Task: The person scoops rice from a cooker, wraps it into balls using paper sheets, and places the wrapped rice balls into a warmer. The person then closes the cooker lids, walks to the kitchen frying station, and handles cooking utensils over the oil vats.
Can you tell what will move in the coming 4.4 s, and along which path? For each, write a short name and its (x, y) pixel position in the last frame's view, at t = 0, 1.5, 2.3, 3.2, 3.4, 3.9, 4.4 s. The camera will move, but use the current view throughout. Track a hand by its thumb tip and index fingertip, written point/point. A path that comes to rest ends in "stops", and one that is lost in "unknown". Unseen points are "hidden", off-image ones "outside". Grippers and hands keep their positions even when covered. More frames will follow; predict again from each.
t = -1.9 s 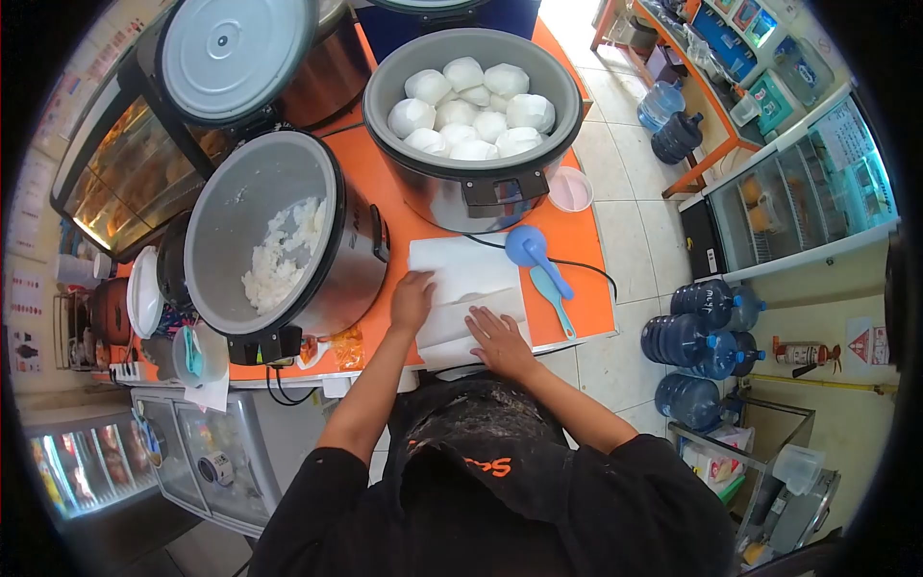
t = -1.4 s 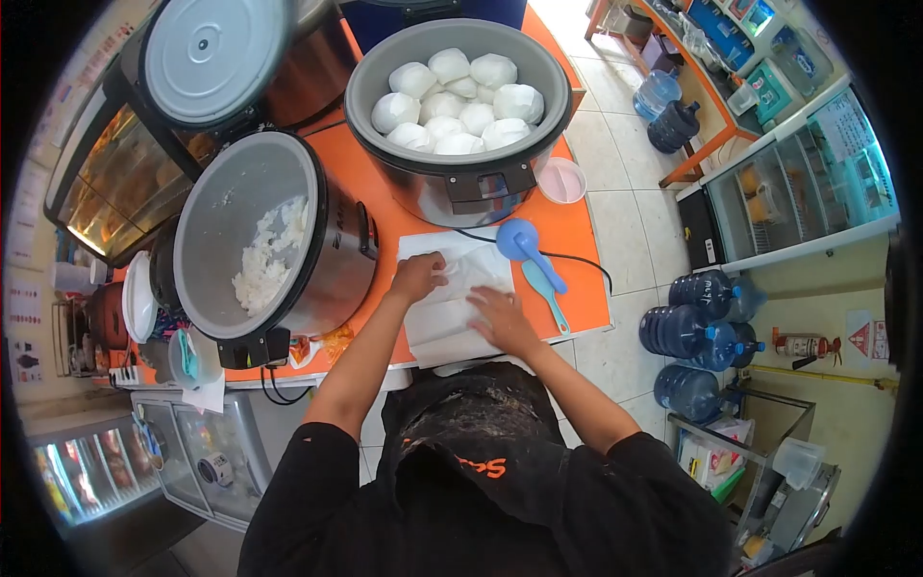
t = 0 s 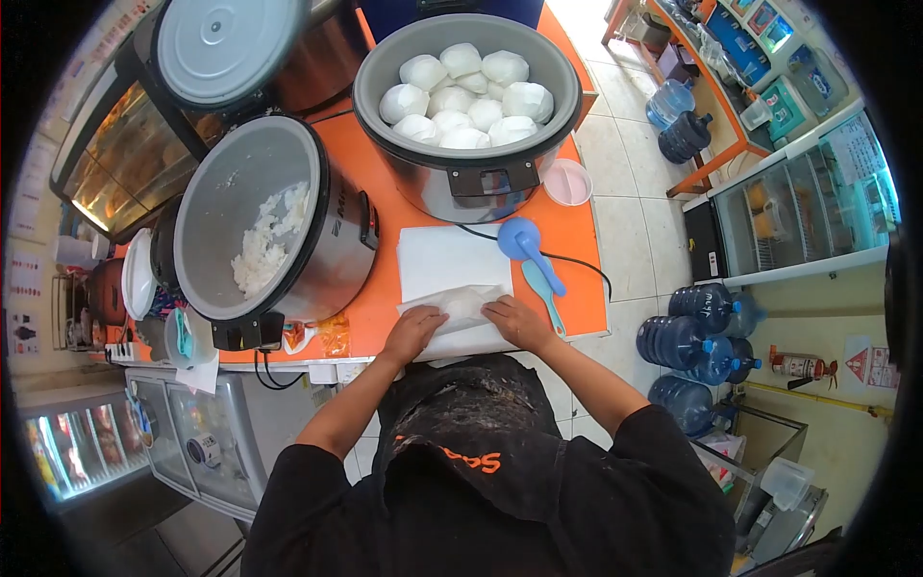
white paper rice wrap: (457, 307) (459, 304) (458, 311) (438, 293) (435, 303) (434, 314) (451, 259)
left hand: (439, 330)/(445, 317) (443, 317)/(446, 284) (445, 329)/(444, 300) (411, 339)/(405, 270) (414, 344)/(406, 278) (412, 319)/(420, 306) (379, 301)/(399, 283)
right hand: (500, 322)/(487, 311) (486, 309)/(484, 285) (451, 314)/(467, 300) (442, 269)/(412, 267) (437, 278)/(410, 278) (423, 294)/(434, 291) (421, 258)/(427, 222)

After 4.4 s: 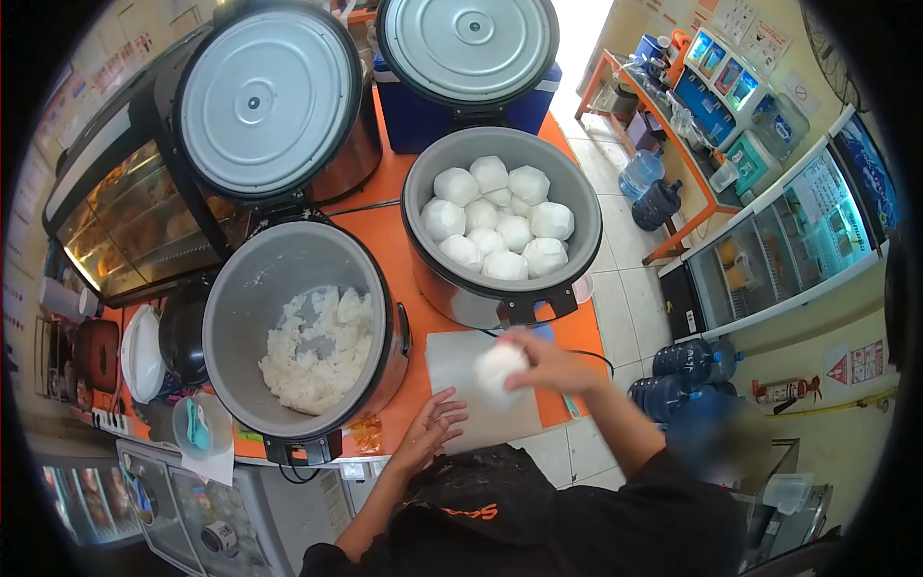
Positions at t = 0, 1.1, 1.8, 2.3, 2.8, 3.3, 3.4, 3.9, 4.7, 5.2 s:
white paper rice wrap: (499, 372) (488, 208) stops
blue plastic rice scoop: (539, 335) (539, 335) (552, 340) (474, 425) (293, 290) (346, 348) (358, 360) (350, 381) (286, 353) (269, 342)
teal rice paddle: (570, 402) (570, 402) (570, 402) (560, 378) (563, 373) (442, 371) (424, 363) (413, 339) (386, 312) (251, 334)
left hand: (447, 417)/(455, 396) (458, 412)/(444, 381) (514, 402)/(501, 379) (461, 468)/(448, 453) (264, 325)/(260, 316) (316, 364)/(314, 354) (326, 369)/(325, 360) (314, 392)/(316, 380) (256, 376)/(272, 370) (258, 381)/(265, 360)
right hand: (501, 386)/(494, 350) (485, 202)/(502, 168) (549, 376)/(559, 361) (565, 407)/(574, 392) (566, 414)/(566, 398) (420, 430)/(447, 396) (398, 427)/(432, 389) (374, 403)/(414, 370) (410, 377)/(403, 340) (321, 397)/(291, 352)

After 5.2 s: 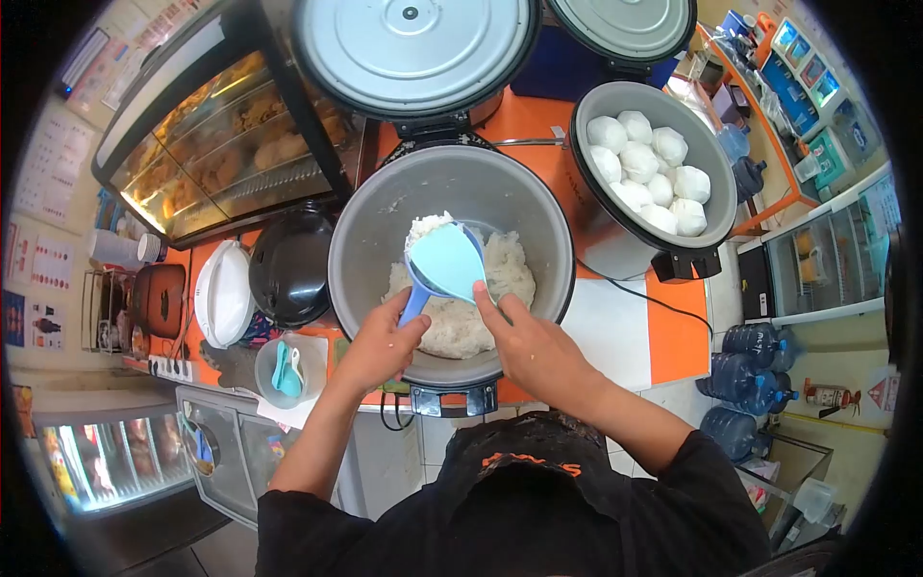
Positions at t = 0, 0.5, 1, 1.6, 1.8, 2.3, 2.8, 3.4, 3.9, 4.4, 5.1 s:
blue plastic rice scoop: (427, 276) (424, 255) (477, 334) (448, 297) (441, 268) (435, 256) (427, 254) (421, 260) (598, 340) (626, 328) (599, 301)
teal rice paddle: (451, 263) (571, 232) (598, 295) (580, 264) (500, 250) (449, 217) (434, 248) (600, 237) (674, 331) stops
round portion of white rice: hidden hidden hidden (485, 284) (459, 249) (442, 254) (429, 271) (471, 281) (637, 346) (623, 344) (608, 342)
left hand: (430, 321)/(427, 296) (388, 276)/(395, 262) (453, 326)/(458, 319) (428, 313)/(445, 304) (440, 314)/(450, 302) (429, 330)/(431, 303) (435, 341)/(434, 327) (505, 369)/(498, 356) (641, 402)/(641, 390) (620, 397)/(615, 391) (583, 394)/(586, 377)
right hand: (510, 339)/(482, 286) (594, 290)/(587, 252) (599, 350)/(600, 324) (601, 323)/(597, 284) (549, 322)/(535, 276) (510, 278)/(481, 235) (503, 315)/(473, 279) (649, 321)/(652, 289) (674, 366)/(687, 347) (657, 365)/(661, 341) (645, 354)/(646, 327)

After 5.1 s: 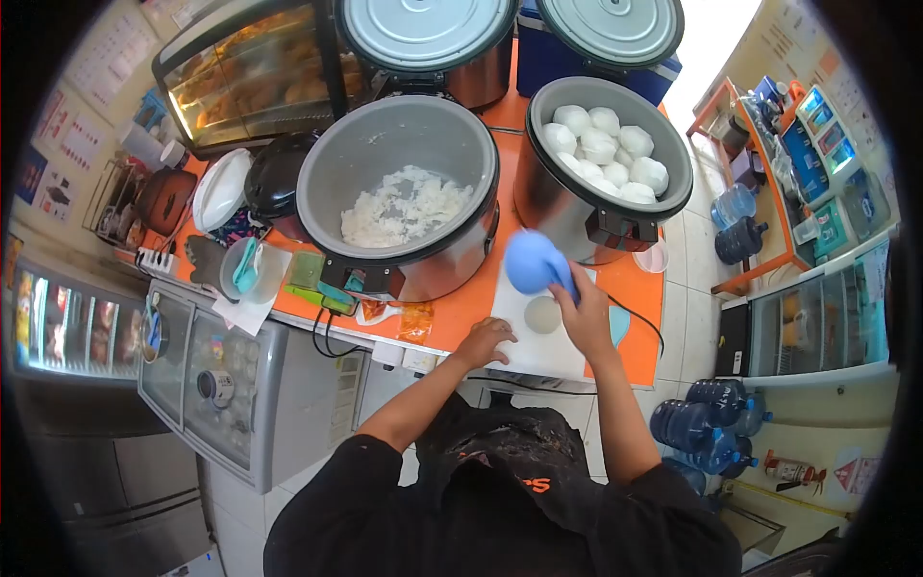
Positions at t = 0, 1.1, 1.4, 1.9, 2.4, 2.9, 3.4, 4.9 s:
blue plastic rice scoop: (537, 264) (402, 217) stops
left hand: (505, 359)/(512, 342) (519, 328)/(518, 321) (508, 344)/(522, 330) (509, 341)/(509, 337) (510, 318)/(503, 313) (539, 299)/(544, 282) (537, 297)/(536, 291) (544, 324)/(551, 319)
right hand: (553, 288)/(561, 266) (578, 353)/(578, 350) (583, 358)/(581, 355) (583, 355)/(584, 355) (590, 327)/(598, 323) (540, 364)/(548, 333) (569, 316)/(576, 289) (546, 360)/(552, 333)

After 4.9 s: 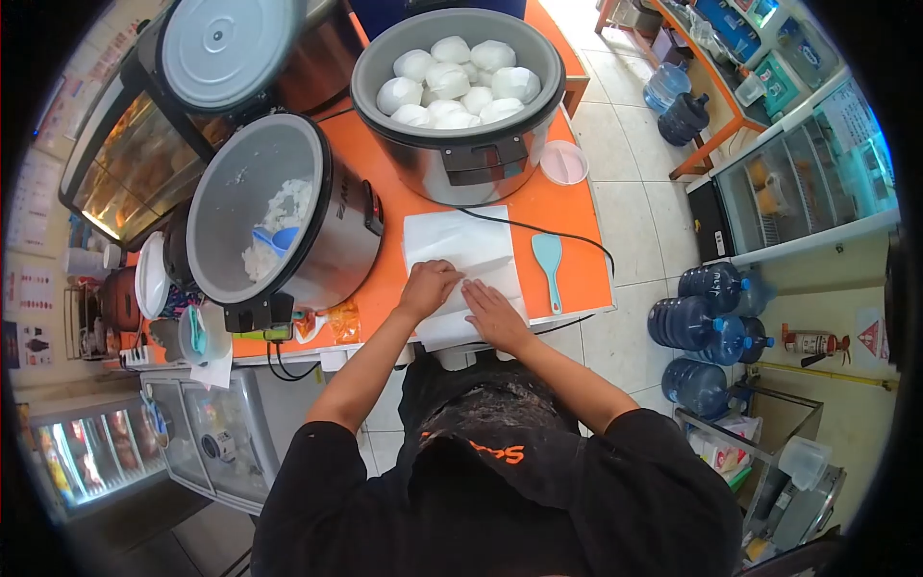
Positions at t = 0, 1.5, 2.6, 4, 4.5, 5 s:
white paper rice wrap: (464, 286) (461, 291) (462, 287) (470, 265) (460, 273) (450, 88)
left hand: (455, 284)/(461, 277) (447, 314)/(443, 295) (446, 306)/(448, 274) (440, 258)/(462, 233) (463, 316)/(445, 231) (403, 352)/(394, 315)
right hand: (471, 319)/(466, 290) (488, 307)/(484, 292) (479, 272)/(482, 264) (502, 236)/(458, 232) (470, 244)/(449, 241) (434, 62)/(472, 66)

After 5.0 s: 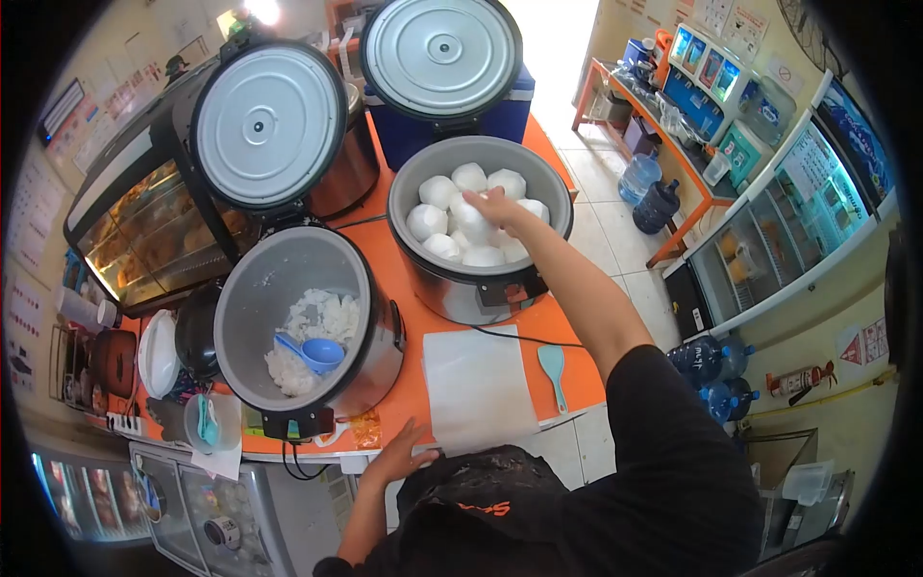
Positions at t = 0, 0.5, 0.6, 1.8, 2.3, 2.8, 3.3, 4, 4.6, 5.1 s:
blue plastic rice scoop: (317, 353) (317, 353) (317, 353) (317, 353) (317, 353) (308, 354) (336, 306) (357, 348) (291, 337) (320, 373)
teal rice paddle: (552, 366) (552, 366) (552, 366) (464, 382) (420, 289) (499, 347) (418, 318) (401, 338) (396, 339) (394, 341)
left hand: (438, 458)/(425, 425) (429, 443)/(415, 420) (436, 427)/(423, 401) (479, 421)/(476, 398) (274, 347)/(281, 334) (271, 351)/(284, 334) (314, 318)/(317, 298) (329, 367)/(330, 364) (263, 346)/(276, 332) (288, 372)/(304, 365)
right hand: (463, 196)/(490, 196) (452, 211)/(489, 204) (449, 211)/(478, 188) (472, 422)/(471, 401) (415, 358)/(403, 327) (474, 397)/(476, 370) (405, 362)/(409, 339) (363, 390)/(385, 368) stops

